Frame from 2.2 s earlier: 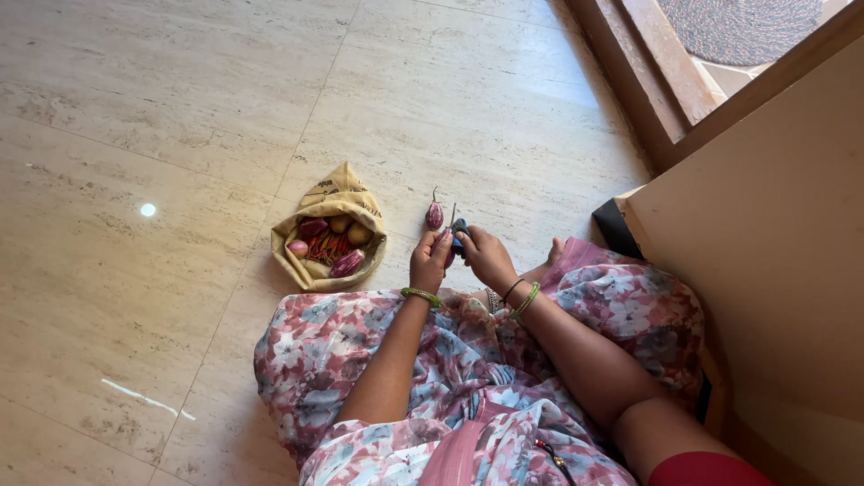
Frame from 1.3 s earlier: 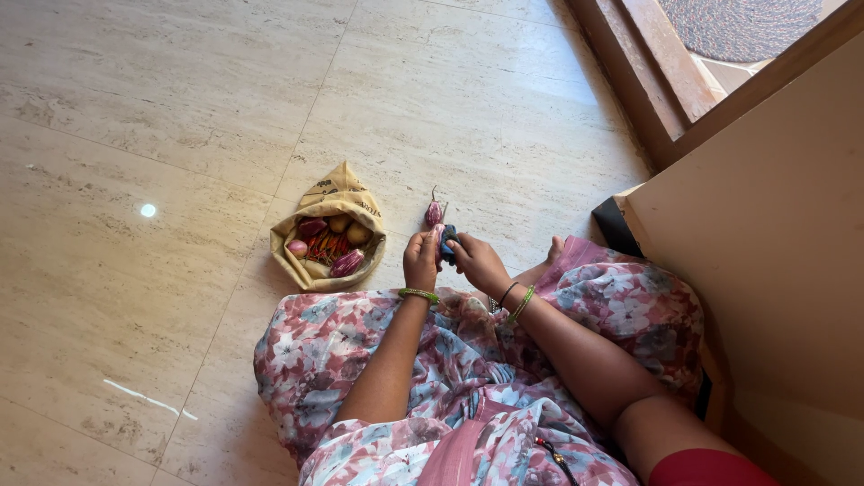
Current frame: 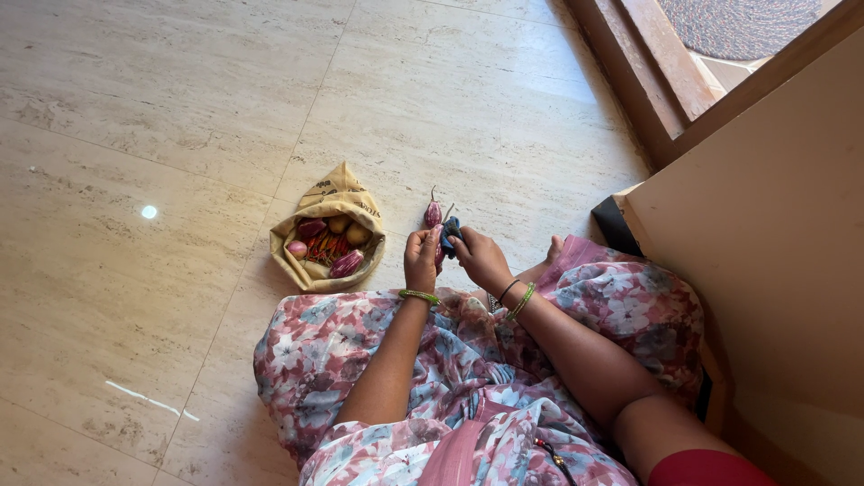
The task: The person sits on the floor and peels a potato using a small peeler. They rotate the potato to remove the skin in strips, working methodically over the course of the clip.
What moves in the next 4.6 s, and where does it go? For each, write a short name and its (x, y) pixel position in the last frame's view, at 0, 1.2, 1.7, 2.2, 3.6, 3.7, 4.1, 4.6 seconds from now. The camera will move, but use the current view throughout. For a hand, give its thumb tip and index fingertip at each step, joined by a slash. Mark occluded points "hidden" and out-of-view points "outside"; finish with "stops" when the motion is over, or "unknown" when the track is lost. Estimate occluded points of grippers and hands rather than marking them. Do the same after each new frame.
purple striped eggplant: (437, 246) (421, 234) (434, 242) (422, 234) (432, 240) (435, 243) (429, 235) (428, 239)
small dark blue cloth: (451, 236) (435, 251) (449, 234) (434, 253) (444, 238) (452, 231) (442, 242) (439, 243)
left hand: (433, 229)/(435, 235) (418, 225)/(420, 230) (423, 231)/(433, 236) (419, 226)/(424, 231) (422, 227)/(431, 236) (425, 229)/(437, 235) (427, 228)/(430, 236) (415, 229)/(425, 235)
right hand: (451, 237)/(458, 247) (436, 257)/(447, 260) (450, 238)/(458, 243) (435, 260)/(447, 259) (446, 243)/(456, 249) (453, 236)/(457, 244) (443, 246)/(452, 254) (441, 249)/(452, 252)

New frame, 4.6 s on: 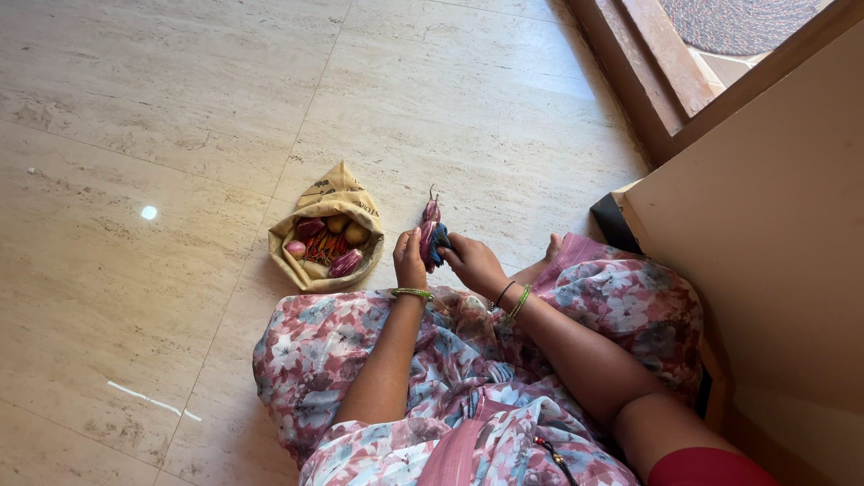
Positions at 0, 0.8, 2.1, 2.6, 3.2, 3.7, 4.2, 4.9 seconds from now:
purple striped eggplant: (427, 239) (420, 233) (435, 242) (419, 237) (433, 244) (389, 222) (399, 202) (407, 202)
small dark blue cloth: (437, 243) (433, 252) (454, 226) (434, 247) (449, 232) (452, 235) (447, 256) (446, 257)
left hand: (414, 229)/(424, 236) (418, 225)/(417, 227) (426, 228)/(437, 232) (407, 226)/(423, 229) (420, 228)/(434, 230) (406, 215)/(391, 213) (411, 209)/(389, 193) (406, 205)/(389, 193)
right hand: (440, 249)/(451, 252) (436, 258)/(447, 260) (454, 233)/(461, 239) (436, 254)/(448, 254) (450, 238)/(460, 243) (453, 239)/(464, 242) (447, 259)/(458, 262) (447, 261)/(458, 264)

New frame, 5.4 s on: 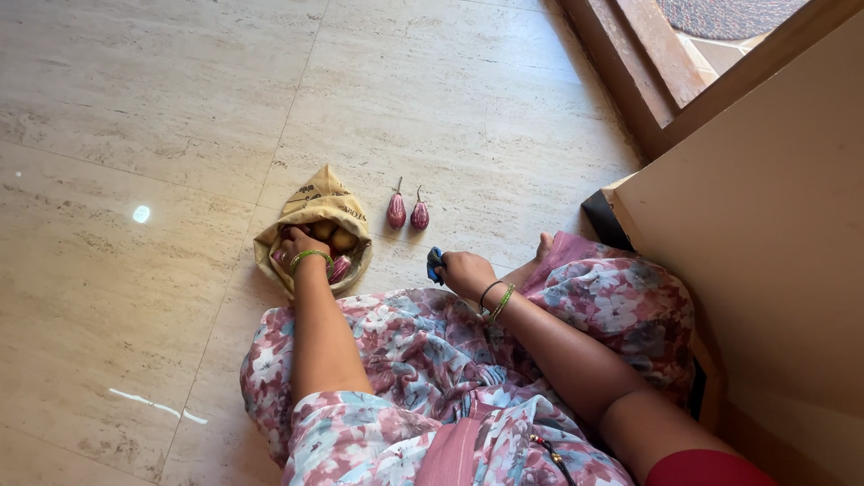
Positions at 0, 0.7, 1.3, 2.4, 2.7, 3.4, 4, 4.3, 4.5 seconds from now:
yellow-brown potato: (323, 229) hidden hidden (400, 251) (402, 249) (420, 246) (419, 239) (431, 235) (425, 232)
small dark blue cloth: (435, 265) (435, 266) (434, 266) (425, 247) (429, 243) (442, 230) (434, 232) (440, 220) (436, 224)
left hand: (321, 248)/(294, 230) (332, 224)/(321, 214) (340, 226)/(313, 220) (391, 247)/(382, 242) (385, 238)/(392, 233) (417, 233)/(419, 223) (420, 234)/(415, 217) (442, 252)/(423, 212) (438, 248)/(423, 214)
right hand: (436, 269)/(447, 270) (436, 271)/(448, 273) (436, 273)/(446, 272) (426, 254)/(433, 255) (431, 250)/(436, 252) (444, 237)/(449, 233) (445, 240)/(438, 225) (451, 229)/(444, 209) (443, 235)/(441, 216)

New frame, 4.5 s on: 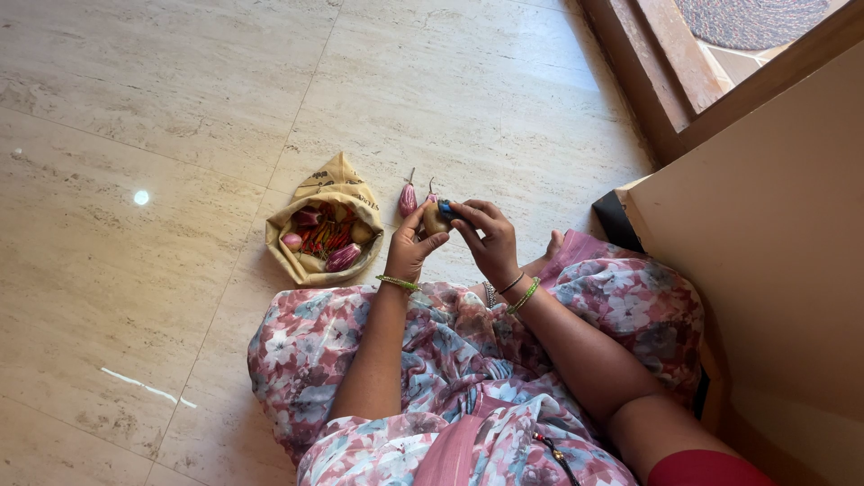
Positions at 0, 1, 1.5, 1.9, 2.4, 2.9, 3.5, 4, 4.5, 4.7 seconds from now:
small dark blue cloth: (447, 211) (448, 219) (464, 213) (449, 221) (461, 214) (450, 222) (467, 208) (458, 213) (467, 211) (467, 212)
left hand: (447, 236)/(433, 202) (438, 227)/(432, 205) (439, 230)/(440, 211) (432, 226)/(442, 208) (434, 226)/(438, 211) (430, 222)/(435, 211) (449, 233)/(447, 208) (442, 229)/(443, 211) stops
right hand: (454, 222)/(453, 203) (451, 228)/(450, 215) (464, 215)/(463, 204) (451, 230)/(451, 215) (464, 217)/(463, 206) (450, 228)/(451, 214) (470, 209)/(469, 200) (459, 218)/(461, 206) (470, 211)/(466, 206) (469, 212)/(467, 203)

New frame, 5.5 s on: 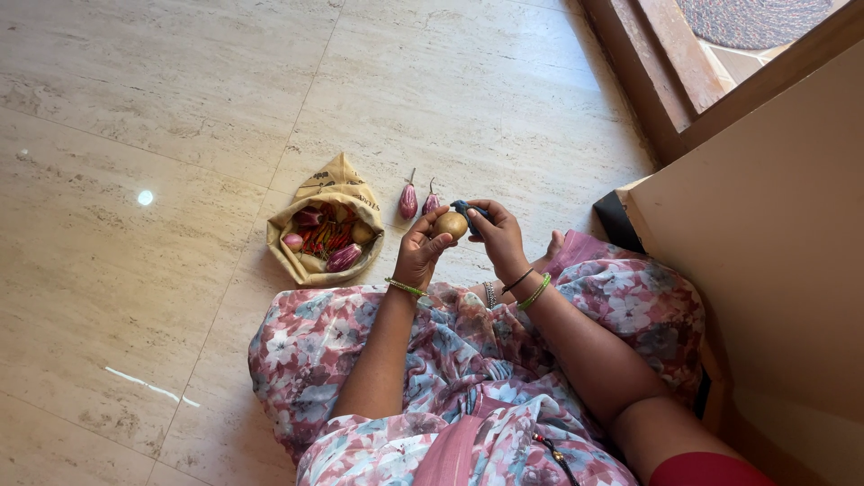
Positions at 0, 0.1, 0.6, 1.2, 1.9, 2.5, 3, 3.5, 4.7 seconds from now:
small dark blue cloth: (466, 212) (467, 213) (452, 221) (458, 219) (467, 214) (467, 212) (451, 221) (465, 211) (457, 213)
right hand: (471, 211)/(466, 206) (471, 212)/(466, 207) (453, 226)/(452, 214) (458, 220)/(459, 210) (469, 213)/(466, 210) (467, 215)/(468, 207) (450, 234)/(451, 220) (465, 213)/(465, 208) (456, 218)/(458, 208)

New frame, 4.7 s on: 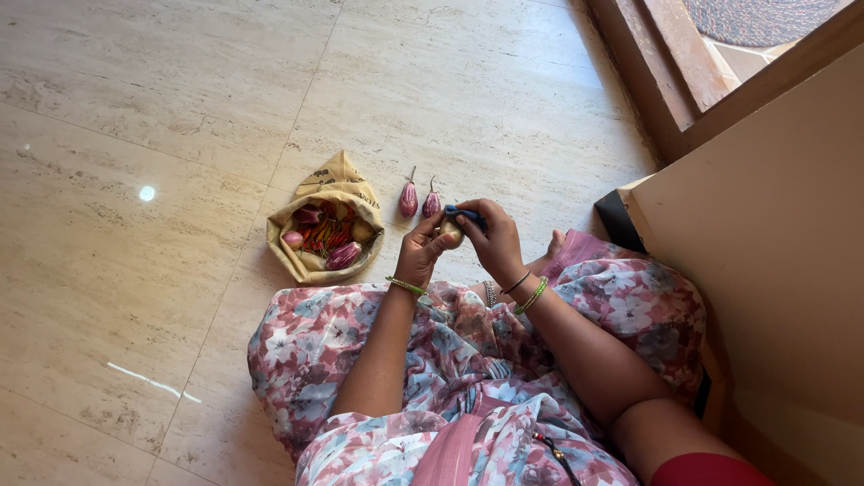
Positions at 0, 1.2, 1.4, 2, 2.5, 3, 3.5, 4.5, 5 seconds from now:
small dark blue cloth: (459, 213) (458, 231) (459, 227) (471, 222) (461, 233) (468, 220) (475, 216) (466, 219) (472, 229)
right hand: (458, 218)/(460, 208) (457, 233)/(464, 225) (456, 232)/(463, 222) (469, 222)/(469, 223) (457, 235)/(466, 229) (469, 222)/(475, 216) (475, 215)/(479, 214) (465, 223)/(470, 215) (470, 222)/(468, 225)

